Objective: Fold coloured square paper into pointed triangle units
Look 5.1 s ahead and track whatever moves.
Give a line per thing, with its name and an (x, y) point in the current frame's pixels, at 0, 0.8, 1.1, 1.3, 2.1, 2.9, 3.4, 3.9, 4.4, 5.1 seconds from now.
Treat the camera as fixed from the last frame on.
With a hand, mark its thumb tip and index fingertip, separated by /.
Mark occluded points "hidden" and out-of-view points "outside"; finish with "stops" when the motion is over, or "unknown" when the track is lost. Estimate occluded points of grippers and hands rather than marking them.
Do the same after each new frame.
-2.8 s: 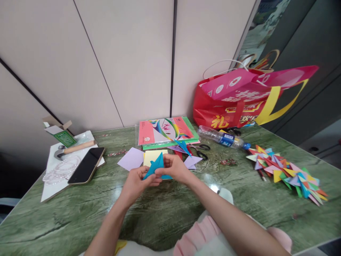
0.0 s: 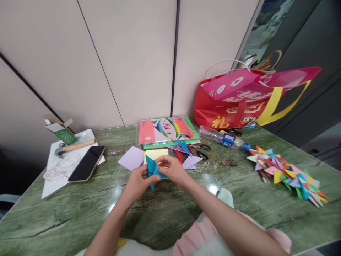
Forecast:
blue folded paper unit: (152, 170) (149, 172) (151, 171) (150, 171) (148, 172) (150, 171) (152, 171) (153, 167) (154, 170) (156, 176)
left hand: (162, 177)/(158, 173) (150, 163)/(150, 170) (153, 166)/(153, 165) (152, 166)/(152, 166) (154, 170)/(154, 167) (150, 162)/(155, 167) (155, 170)/(150, 157) (150, 165)/(148, 161) (150, 167)/(153, 161) (148, 168)/(153, 166)
right hand: (158, 170)/(155, 164) (155, 163)/(154, 162) (159, 159)/(158, 160) (160, 161)/(155, 165) (158, 170)/(154, 165) (155, 168)/(153, 159) (155, 168)/(154, 159) (156, 165)/(155, 165) (154, 165)/(154, 166) (153, 167)/(153, 169)

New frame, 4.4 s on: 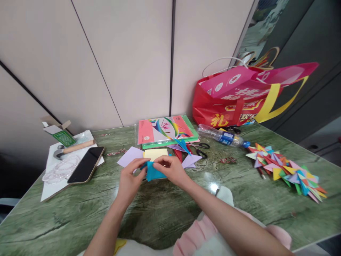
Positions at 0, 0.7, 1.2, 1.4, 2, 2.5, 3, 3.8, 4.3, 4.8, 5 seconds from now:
blue folded paper unit: (153, 170) (155, 175) (156, 177) (155, 177) (154, 174) (153, 172) (151, 166) (153, 165) (155, 167) (151, 168) (152, 163)
left hand: (149, 167)/(152, 161) (147, 168)/(152, 166) (147, 168)/(152, 167) (147, 169)/(153, 167) (150, 165)/(154, 168) (150, 168)/(150, 169) (149, 166)/(148, 163) (147, 165)/(147, 164) (151, 167)/(151, 166) (151, 167)/(151, 166) (154, 169)/(150, 161)

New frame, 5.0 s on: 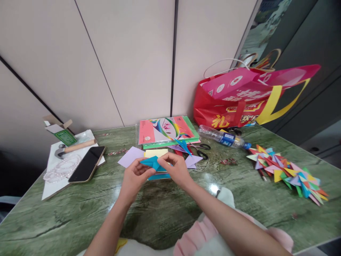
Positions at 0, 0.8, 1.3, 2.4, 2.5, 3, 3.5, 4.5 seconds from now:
blue folded paper unit: (153, 164) (153, 173) (153, 169) (159, 165) (165, 161) (178, 154) stops
left hand: (155, 169)/(151, 161) (153, 169)/(151, 173) (152, 171)/(154, 172) (154, 168)/(154, 172) (152, 168)/(152, 168) (146, 172)/(151, 163) (146, 172)/(153, 171) (146, 169)/(151, 167)
right hand: (158, 161)/(159, 165) (152, 172)/(154, 169) (153, 171)/(154, 168) (160, 158)/(163, 154) (166, 152)/(167, 149) (176, 152)/(174, 149) (181, 157)/(175, 156) (161, 173)/(155, 171)

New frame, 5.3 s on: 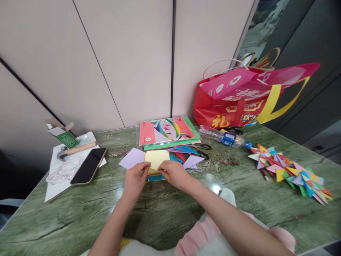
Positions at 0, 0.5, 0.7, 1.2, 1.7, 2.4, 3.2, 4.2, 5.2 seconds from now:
pale yellow square paper: (157, 160) (153, 159) (152, 161) (147, 169) (149, 170) (149, 169) (150, 165) (152, 161) (151, 168)
left hand: (148, 167)/(151, 164) (153, 167)/(140, 152) (144, 162)/(138, 152) (143, 165)/(143, 158) (142, 166)/(138, 155) (142, 162)/(143, 159) (142, 163)/(143, 160) (152, 165)/(149, 156) (146, 162)/(144, 155)
right hand: (161, 171)/(158, 173) (159, 168)/(155, 168) (156, 171)/(153, 172) (158, 172)/(152, 173) (157, 180)/(150, 172) (157, 180)/(151, 171) (160, 173)/(153, 172) (155, 168)/(159, 165) (155, 171)/(154, 167)

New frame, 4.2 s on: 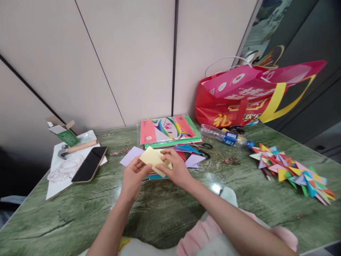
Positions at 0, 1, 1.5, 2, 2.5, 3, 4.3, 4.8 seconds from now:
pale yellow square paper: (155, 160) (153, 166) (153, 167) (153, 167) (153, 167) (155, 169) (156, 168) (157, 165)
left hand: (153, 164)/(150, 154) (148, 161)/(145, 154) (147, 161)/(143, 153) (146, 161)/(143, 154) (146, 161)/(143, 154) (148, 162)/(146, 155) (150, 162)/(144, 151) (157, 168)/(155, 168)
right hand: (156, 166)/(160, 164) (156, 169)/(155, 165) (156, 169)/(153, 167) (156, 169)/(155, 169) (156, 169)/(156, 170) (157, 167)/(159, 172) (158, 164)/(159, 171) (160, 161)/(160, 167)

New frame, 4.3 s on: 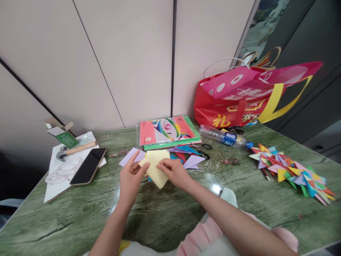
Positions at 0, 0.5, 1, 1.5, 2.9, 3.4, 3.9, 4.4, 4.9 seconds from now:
left hand: (150, 164)/(143, 153) (157, 169)/(155, 170) (155, 169)/(151, 172) (152, 167)/(151, 169) (145, 162)/(145, 167) (145, 161)/(146, 167) (157, 169)/(157, 177) (157, 166)/(160, 172) (161, 170)/(163, 174)
right hand: (157, 166)/(158, 172) (159, 163)/(160, 168) (159, 164)/(159, 169) (158, 165)/(159, 170) (157, 166)/(159, 172) (158, 165)/(160, 171) (159, 161)/(161, 167) (159, 161)/(159, 165) (162, 160)/(161, 163)

